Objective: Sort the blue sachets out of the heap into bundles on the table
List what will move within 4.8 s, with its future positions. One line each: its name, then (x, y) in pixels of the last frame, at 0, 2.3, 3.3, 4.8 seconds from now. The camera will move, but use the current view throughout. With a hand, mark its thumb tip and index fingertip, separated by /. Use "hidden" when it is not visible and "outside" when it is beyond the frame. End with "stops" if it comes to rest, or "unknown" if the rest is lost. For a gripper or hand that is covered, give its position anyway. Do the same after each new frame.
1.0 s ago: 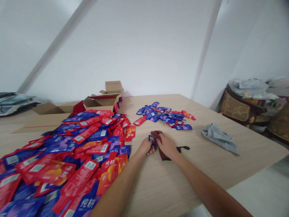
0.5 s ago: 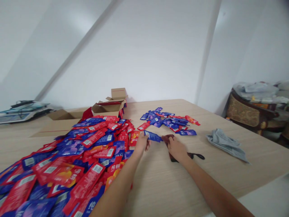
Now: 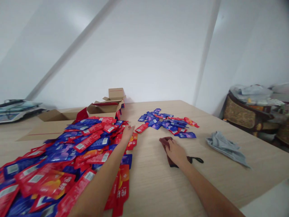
brown cloth: (170, 152) (160, 161) (177, 145) (171, 148)
left hand: (134, 126)/(133, 127) (156, 153)/(155, 157) (150, 151)/(152, 148) unknown
right hand: (168, 145)/(168, 145) (155, 154)/(155, 148) (178, 137)/(178, 137) (169, 140)/(169, 140)

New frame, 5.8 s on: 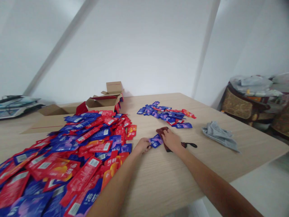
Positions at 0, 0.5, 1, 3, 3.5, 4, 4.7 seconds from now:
brown cloth: (165, 139) (167, 139) (167, 136) (161, 146) (167, 139) (173, 134) (165, 141)
blue sachet: (156, 141) (154, 139) (155, 135) hidden hidden hidden hidden
blue sachet: (183, 125) (183, 125) (183, 125) (153, 142) (155, 142) (155, 137) (157, 143)
left hand: (152, 144)/(151, 147) (150, 144)/(151, 140) (151, 137)/(153, 145) (151, 146)/(148, 149) (152, 146)/(147, 148) (145, 141)/(148, 137) (151, 145)/(151, 143)
right hand: (162, 135)/(163, 135) (164, 133)/(166, 132) (167, 131)/(166, 127) (157, 138)/(156, 134) (166, 134)/(163, 132) (173, 128)/(172, 125) (162, 137)/(162, 135)

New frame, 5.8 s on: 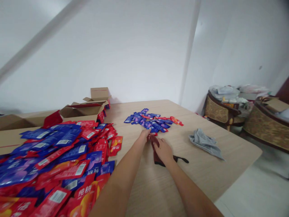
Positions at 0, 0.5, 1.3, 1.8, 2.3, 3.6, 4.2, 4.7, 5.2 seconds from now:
brown cloth: (156, 151) (157, 148) (158, 151) (142, 166) (155, 152) (144, 166) (158, 149) (143, 162) (157, 149)
blue sachet: (148, 127) (147, 150) (147, 153) (150, 151) hidden hidden hidden hidden hidden
red sachet: (154, 133) (154, 133) (154, 133) (154, 133) (154, 133) (147, 157) (140, 146) (139, 161) (148, 155)
left hand: (152, 129)/(152, 132) (142, 150)/(145, 155) (139, 161)/(141, 150) (140, 155)/(138, 163) unknown
right hand: (156, 143)/(155, 142) (156, 141)/(156, 137) (157, 144)/(159, 142) (142, 154)/(141, 150) (153, 146)/(154, 144) (143, 155)/(142, 151) (159, 142)/(160, 141) (143, 152)/(143, 148) (156, 145)/(157, 143)

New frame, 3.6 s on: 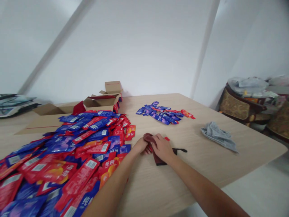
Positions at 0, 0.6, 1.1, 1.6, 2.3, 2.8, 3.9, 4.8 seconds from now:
brown cloth: (155, 149) (168, 138) (155, 146) (168, 138) (169, 139) (168, 135) (164, 142) (165, 138)
red sachet: (158, 143) (152, 134) (150, 147) (158, 143) (77, 116) stops
blue sachet: hidden hidden hidden hidden hidden (156, 115) (155, 142) (154, 138)
left hand: (152, 145)/(152, 148) (145, 136)/(145, 137) (152, 144)/(150, 143) (151, 143)/(151, 140) (138, 121)/(137, 124) (165, 116)/(163, 117) (152, 144)/(153, 147) (150, 142)/(153, 148)
right hand: (154, 140)/(154, 138) (169, 131)/(170, 130) (155, 138)/(154, 135) (166, 134)/(167, 132) (169, 131)/(170, 131) (169, 128)/(169, 128) (161, 136)/(161, 134) (164, 133)/(163, 129)

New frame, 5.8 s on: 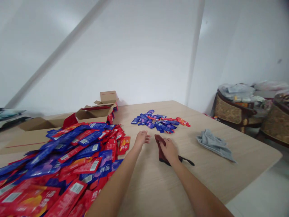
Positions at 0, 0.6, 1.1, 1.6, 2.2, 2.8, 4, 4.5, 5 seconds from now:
brown cloth: (162, 149) (171, 139) (159, 152) (155, 157) (166, 147) (156, 148) (162, 151) (162, 148) (164, 148)
blue sachet: (160, 127) (160, 128) (151, 159) (150, 159) (154, 151) (149, 153) hidden hidden hidden
blue sachet: hidden hidden (151, 126) (151, 126) (151, 126) (151, 126) (151, 126) (151, 126) (158, 153)
left hand: (147, 131)/(148, 132) (160, 131)/(160, 132) (149, 156)/(147, 150) (150, 157)/(150, 151) (148, 156)/(151, 158) (147, 155)/(148, 165) (149, 132)/(149, 130) (153, 134)/(155, 131) (146, 157)/(149, 160)
right hand: (162, 141)/(162, 140) (174, 134)/(172, 132) (159, 145)/(158, 142) (154, 150)/(153, 148) (164, 140)/(164, 138) (155, 148)/(153, 140) (160, 144)/(160, 143) (161, 141)/(160, 140) (163, 142)/(162, 140)

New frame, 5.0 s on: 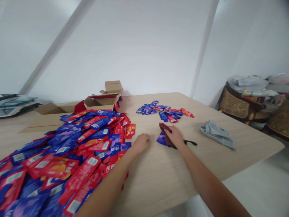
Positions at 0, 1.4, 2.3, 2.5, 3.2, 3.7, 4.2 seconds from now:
brown cloth: (167, 135) (169, 136) (166, 139) (166, 138) (173, 129) (171, 130) (168, 131)
blue sachet: (162, 139) (160, 135) (148, 132) (119, 112) hidden hidden hidden
blue sachet: (163, 116) (163, 116) (163, 116) (163, 116) (163, 116) (162, 128) (163, 133)
left hand: (151, 142)/(153, 144) (155, 139)/(159, 135) (138, 131)/(140, 132) (113, 119)/(117, 120) (167, 125)/(167, 120) (161, 140)/(165, 137) (158, 149)/(161, 147)
right hand: (167, 130)/(166, 128) (170, 129)/(170, 128) (165, 132)/(166, 131) (165, 132)/(166, 131) (174, 123)/(173, 121) (171, 125)/(170, 123) (166, 129)/(164, 127)

